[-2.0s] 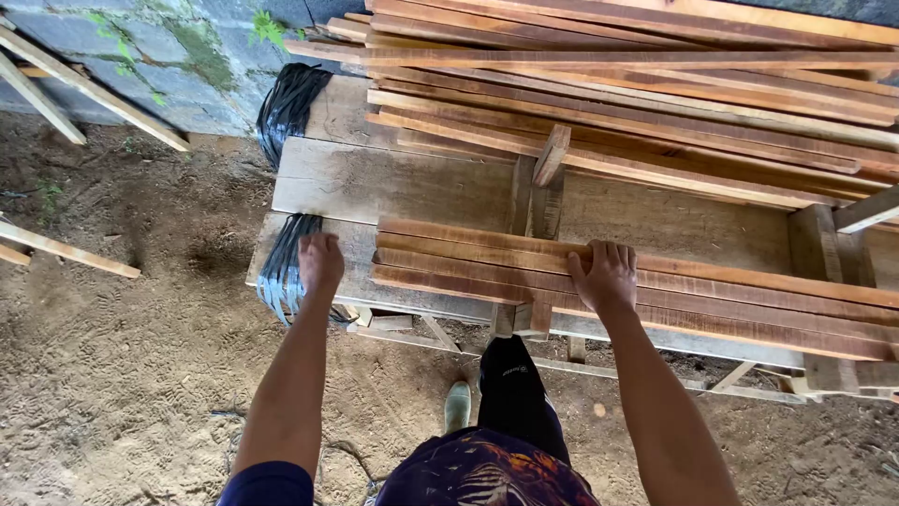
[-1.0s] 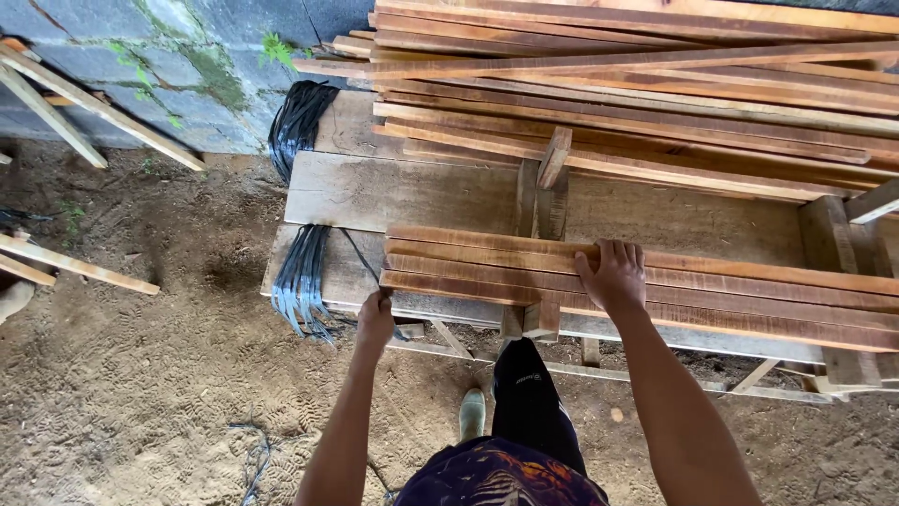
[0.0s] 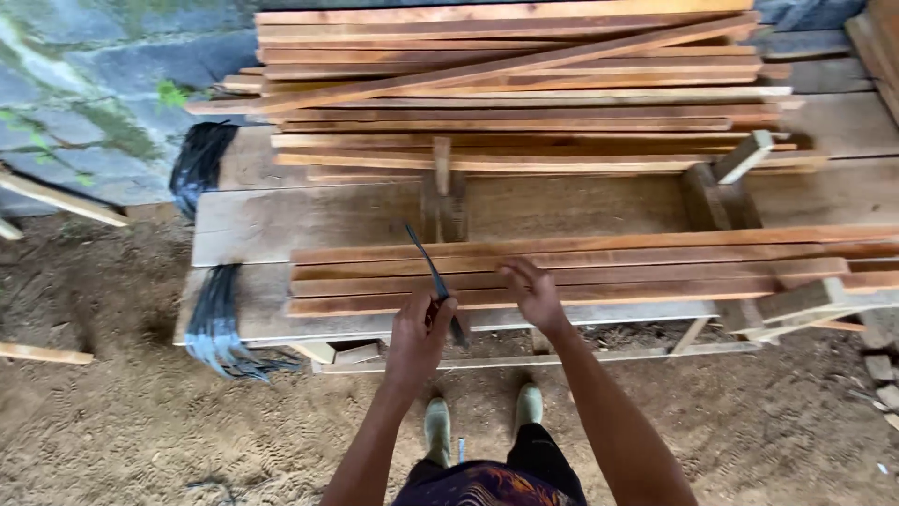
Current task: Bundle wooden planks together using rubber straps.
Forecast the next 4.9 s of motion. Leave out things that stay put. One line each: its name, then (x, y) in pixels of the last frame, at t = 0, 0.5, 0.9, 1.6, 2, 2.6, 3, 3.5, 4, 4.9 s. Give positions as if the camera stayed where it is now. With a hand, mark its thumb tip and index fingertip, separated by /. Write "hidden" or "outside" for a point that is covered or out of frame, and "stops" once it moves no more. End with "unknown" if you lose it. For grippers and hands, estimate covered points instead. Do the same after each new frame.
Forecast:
black rubber strap: (437, 278) (534, 253) (539, 245) (501, 246) (489, 255) (518, 232) (532, 245) (521, 230) (511, 254) (512, 235)
left hand: (458, 299)/(450, 309) (535, 248)/(537, 260) (554, 243)/(552, 251) (536, 325)/(541, 309) (536, 329)/(531, 326) (511, 336)/(520, 323) (519, 317)/(530, 314) (518, 317)/(523, 308) (504, 245)/(508, 239) (521, 202)/(509, 206)
right hand: (499, 273)/(491, 261) (584, 268)/(571, 267) (570, 251)/(564, 245) (535, 245)/(534, 250) (528, 247)/(535, 253) (531, 222)/(526, 214) (531, 243)/(526, 240) (536, 227)/(527, 226) (522, 221)/(530, 234) (524, 193)/(514, 184)

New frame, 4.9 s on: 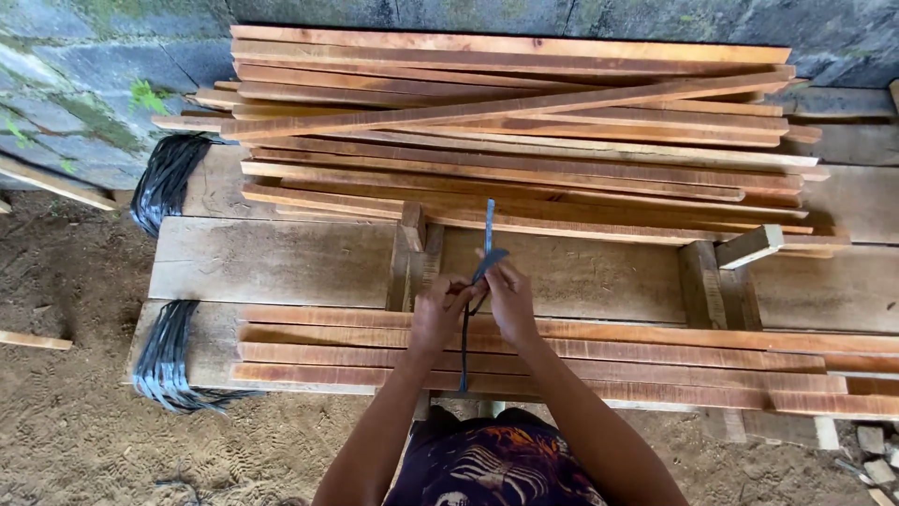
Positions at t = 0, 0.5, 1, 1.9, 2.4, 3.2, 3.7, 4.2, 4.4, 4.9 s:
black rubber strap: (466, 316) (454, 337) (455, 339) (457, 332) (464, 332) (464, 331) (456, 327) (466, 331) (460, 332) (455, 319)
left hand: (478, 285)/(467, 284) (468, 287)/(465, 284) (463, 300)/(467, 311) (459, 281)/(465, 296) (468, 287)/(466, 300) (453, 286)/(456, 300) (424, 300)/(425, 315) (444, 294)/(447, 310) (439, 304)/(442, 319) (431, 305)/(449, 325)
right hand: (488, 267)/(480, 253) (468, 286)/(465, 300) (478, 288)/(478, 301) (491, 301)/(469, 294) (472, 278)/(482, 280) (476, 276)/(475, 284) (488, 263)/(482, 270) (474, 250)/(474, 253) (482, 249)/(478, 254) (446, 252)/(444, 269)

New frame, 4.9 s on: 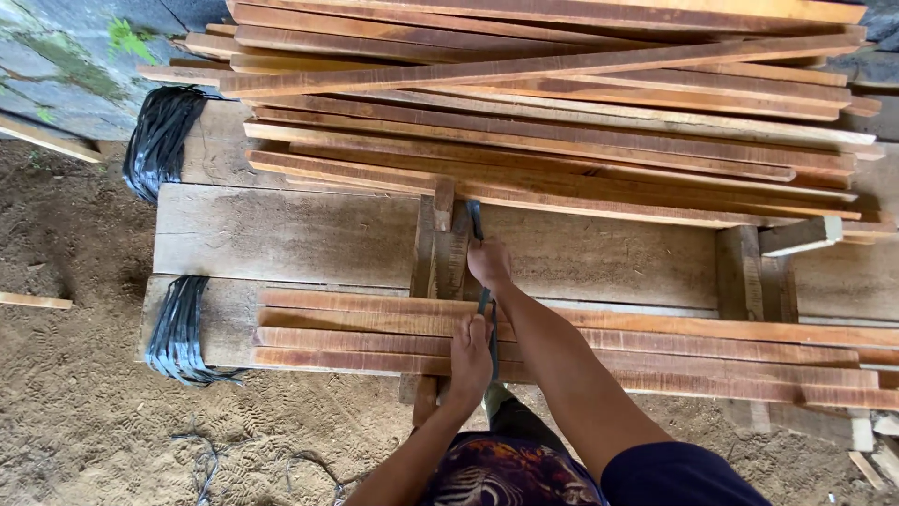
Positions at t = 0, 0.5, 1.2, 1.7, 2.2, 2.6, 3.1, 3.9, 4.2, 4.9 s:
black rubber strap: (492, 318) (493, 318) (485, 331) (491, 328) (486, 304) (485, 332) (484, 332) (483, 318) (476, 301) (485, 324)
left hand: (475, 310)/(492, 331) (474, 321)/(489, 333) (459, 293)/(484, 300) (476, 297)/(483, 325) (482, 302)/(487, 330) (468, 291)/(477, 319) (472, 318)/(483, 348) (474, 319)/(482, 355) (476, 313)/(481, 343) (461, 273)/(462, 289)
right hand: (477, 242)/(474, 259) (483, 251)/(484, 263) (511, 249)/(506, 261) (478, 239)/(496, 250) (482, 250)/(485, 272) (490, 240)/(488, 250) (491, 250)/(486, 253) (475, 248)/(480, 262) (493, 234)/(491, 247) (491, 323)/(489, 312)

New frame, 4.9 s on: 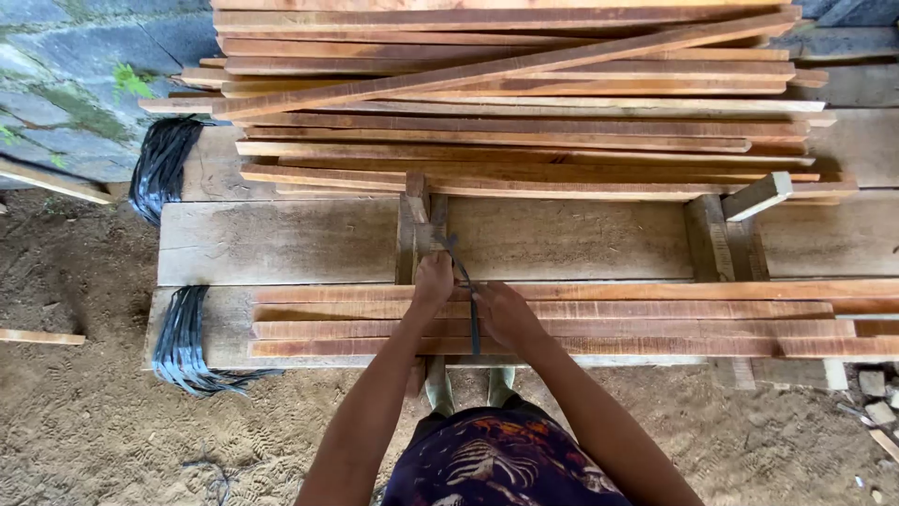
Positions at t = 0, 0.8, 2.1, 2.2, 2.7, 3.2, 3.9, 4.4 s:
left hand: (449, 260)/(451, 276) (458, 290)/(459, 295) (472, 283)/(463, 275) (477, 288)/(467, 280) (477, 286)/(460, 287) (476, 289)/(467, 287) (472, 291)/(464, 283) (470, 288)/(449, 285)
right hand: (476, 297)/(475, 290) (474, 305)/(472, 294) (491, 284)/(492, 311) (485, 281)/(488, 305) (443, 261)/(453, 284) (478, 296)/(468, 280) (477, 291)/(471, 281) (474, 288)/(474, 283)

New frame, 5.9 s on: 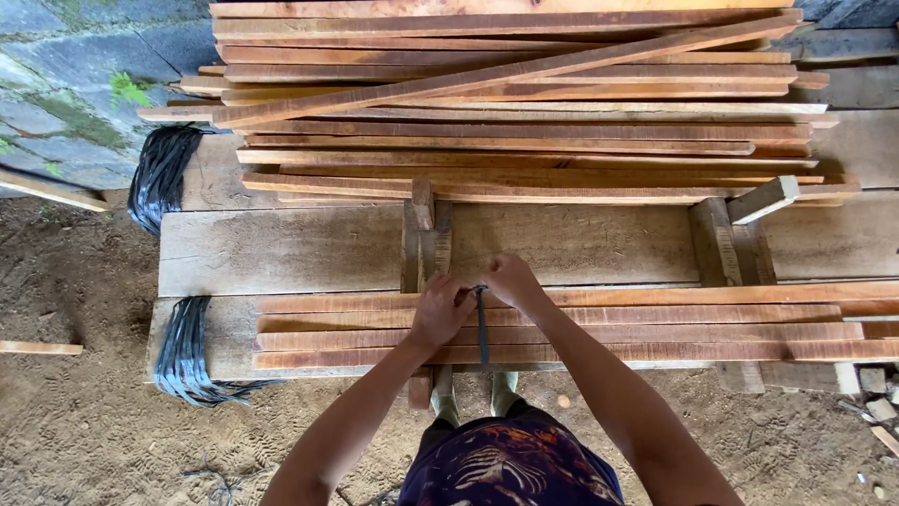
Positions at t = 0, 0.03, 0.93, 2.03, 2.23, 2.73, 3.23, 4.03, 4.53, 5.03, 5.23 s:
black rubber strap: (480, 304) (480, 304) (472, 288) (475, 299) stops
left hand: (475, 294)/(472, 290) (473, 294)/(469, 290) (476, 296)/(464, 315) (401, 301)/(383, 275) (396, 308)/(385, 280) (391, 303)/(383, 279) (394, 306)/(382, 274) (300, 371)/(301, 348) (227, 304)/(230, 295) (210, 300)/(212, 297) (212, 300)/(224, 298)
right hand: (482, 277)/(492, 279) (484, 273)/(490, 274) (465, 252)/(462, 245) (508, 294)/(521, 273) (505, 303)/(523, 273) (499, 304)/(524, 280) (505, 290)/(526, 263) (485, 307)/(515, 274) stops

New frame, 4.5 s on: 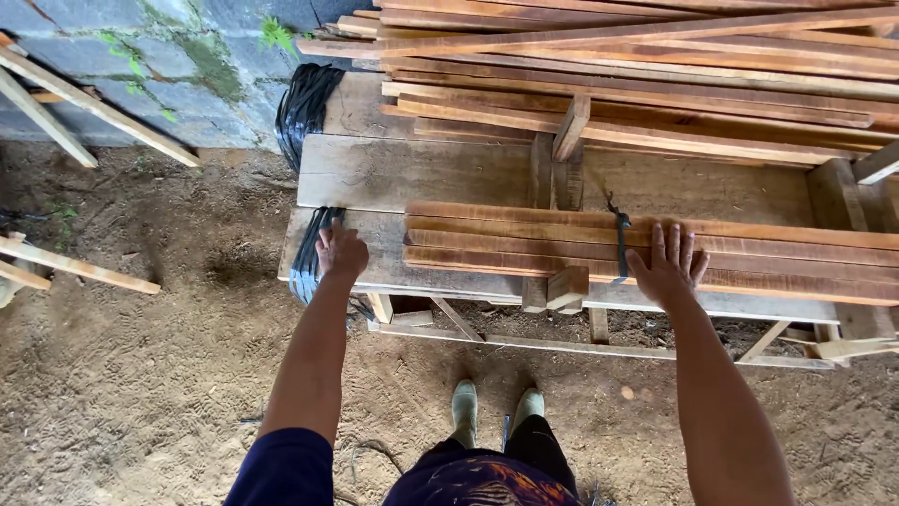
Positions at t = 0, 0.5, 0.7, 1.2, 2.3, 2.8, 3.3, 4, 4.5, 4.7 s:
black rubber strap: hidden (329, 227) (336, 226) (394, 242) (776, 296) (820, 241) (849, 233) outside (887, 232) (882, 239)
left hand: (360, 240)/(358, 234) (348, 232)/(346, 231) (348, 233)/(358, 232) (398, 249)/(397, 235) (789, 300)/(792, 288) (798, 230)/(805, 246) (830, 227)/(825, 228) (836, 248)/(836, 239) (824, 274)/(841, 260) (816, 331)/(831, 327)
right hand: (627, 248)/(657, 225) (628, 250)/(659, 226) (631, 250)/(660, 225) (633, 256)/(663, 228) (789, 299)/(777, 285) (888, 257)/outside (865, 244)/(869, 210) outside/(895, 217) (873, 224)/(866, 219) (863, 225)/(847, 223)

